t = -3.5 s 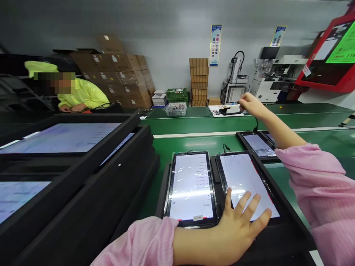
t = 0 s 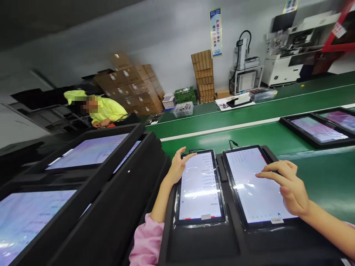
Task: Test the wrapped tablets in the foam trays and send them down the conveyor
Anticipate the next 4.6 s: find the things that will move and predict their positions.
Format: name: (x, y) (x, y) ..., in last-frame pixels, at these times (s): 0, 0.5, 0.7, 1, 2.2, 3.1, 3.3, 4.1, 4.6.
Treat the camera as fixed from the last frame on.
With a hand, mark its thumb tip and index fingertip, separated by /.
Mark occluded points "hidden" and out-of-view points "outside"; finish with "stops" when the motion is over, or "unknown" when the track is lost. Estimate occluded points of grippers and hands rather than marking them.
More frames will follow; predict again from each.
left hand: (183, 162)/(195, 155) (185, 163)/(195, 154) (182, 162)/(194, 152) (180, 162)/(192, 150) (183, 175)/(189, 155) (195, 176)/(199, 156) (188, 179)/(192, 153) (183, 173)/(193, 157) (182, 175)/(192, 157)
right hand: (282, 186)/(257, 177) (294, 187)/(261, 175) (276, 188)/(248, 174) (249, 192)/(235, 179) (272, 172)/(253, 160) (257, 178)/(246, 162) (262, 176)/(250, 160) (269, 170)/(258, 177) (257, 180)/(246, 177)

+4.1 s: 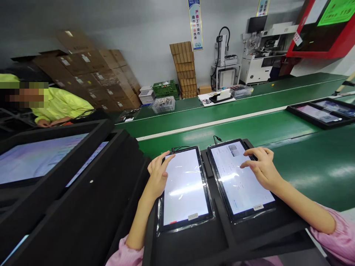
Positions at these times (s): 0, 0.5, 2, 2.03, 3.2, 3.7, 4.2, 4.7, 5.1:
left hand: (165, 174)/(176, 156) (164, 177)/(174, 156) (198, 262)/(206, 209) (197, 264)/(206, 209) (177, 238)/(186, 196) (169, 231)/(181, 192) (172, 220)/(182, 190) (179, 199)/(183, 176) (177, 201)/(179, 185)
right hand: (250, 162)/(240, 169) (240, 172)/(229, 170) (251, 167)/(241, 169) (251, 167)/(241, 168) (241, 171)/(236, 174) (250, 166)/(242, 171) (252, 168)/(242, 171) stops

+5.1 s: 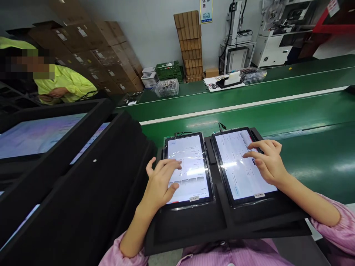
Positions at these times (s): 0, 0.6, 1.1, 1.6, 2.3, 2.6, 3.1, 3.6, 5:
left hand: (179, 184)/(181, 169) (175, 176)/(175, 154) (175, 178)/(174, 154) (174, 179)/(175, 154) (174, 180)/(176, 157) (173, 180)/(176, 157) (173, 177)/(176, 155) (172, 176)/(174, 155) (173, 172)/(177, 151)
right hand: (256, 158)/(244, 159) (243, 173)/(229, 161) (256, 161)/(242, 151) (268, 153)/(251, 145) (259, 148)/(245, 141) (259, 149)/(244, 141) (256, 141)/(251, 149) (238, 169)/(225, 153) (254, 151)/(243, 140)

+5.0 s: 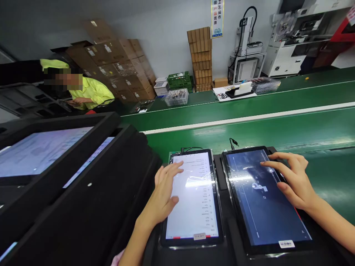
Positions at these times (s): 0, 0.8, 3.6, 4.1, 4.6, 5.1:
plastic-wrapped tablet: (264, 194) (264, 194) (264, 194) (264, 194) (264, 194) (266, 202)
short black adapter cable: (191, 148) (191, 148) (191, 148) (185, 148) (221, 138) (279, 123)
short black adapter cable: (233, 142) (233, 142) (253, 145) outside stops
left hand: (177, 202)/(184, 171) (168, 192)/(178, 164) (174, 137)/(180, 146) (162, 145)/(178, 150) (165, 149)/(179, 153) (171, 156)/(185, 154)
right hand: (279, 183)/(262, 164) (269, 164)/(256, 157) (257, 143)/(266, 151) (176, 149)/(182, 148) unknown

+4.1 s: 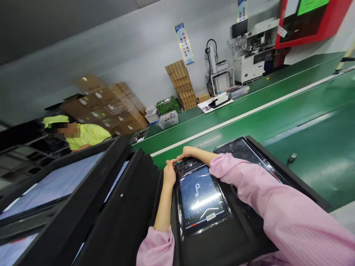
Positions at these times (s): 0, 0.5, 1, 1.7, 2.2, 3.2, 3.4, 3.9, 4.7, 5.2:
black foam tray: (232, 198) (231, 199) (232, 197) (232, 199) (229, 193) (211, 143) (211, 143) (216, 141) (228, 135) (228, 135)
plastic-wrapped tablet: (200, 194) (200, 194) (200, 194) (206, 206) (203, 200) (198, 148) (198, 148) (204, 146) (216, 140) (216, 140)
plastic-wrapped tablet: (250, 161) (250, 161) (249, 173) (250, 172) (256, 178) (223, 137) (223, 137) (226, 136) (233, 137) (233, 137)
plastic-wrapped tablet: hidden hidden hidden hidden hidden (208, 211) (208, 211) (207, 210) (204, 208) (200, 188)
plastic-wrapped tablet: hidden hidden hidden hidden (263, 191) (263, 191) (263, 191) (263, 191) (262, 190) (254, 171)
short black adapter cable: (185, 157) (209, 140) (241, 118) hidden hidden (298, 158) stops
left hand: (166, 159)/(180, 161) (169, 160)/(181, 163) (174, 163)/(186, 161) outside/(226, 236) unknown

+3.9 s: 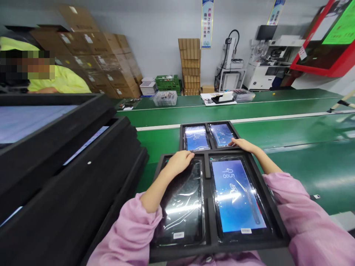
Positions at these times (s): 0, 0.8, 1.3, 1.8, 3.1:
black foam tray: (210, 137) (223, 135) stops
plastic-wrapped tablet: (196, 137) (208, 136) stops
plastic-wrapped tablet: (223, 135) (236, 138) stops
plastic-wrapped tablet: (181, 199) (178, 197) (180, 177) (178, 183) (179, 182)
plastic-wrapped tablet: (237, 194) (238, 194) (236, 176) (231, 179) (234, 178)
short black adapter cable: (275, 174) (275, 174) (275, 174) (275, 174) (221, 141)
left hand: (190, 154)/(190, 160) (178, 150)/(176, 160) (179, 142)/(177, 144) (181, 158)/(178, 143) (230, 208)/(231, 208)
right hand: (230, 138)/(229, 147) (225, 148)/(231, 155) (225, 141)/(229, 140) (252, 173)/(248, 173) (217, 141)/(222, 142)

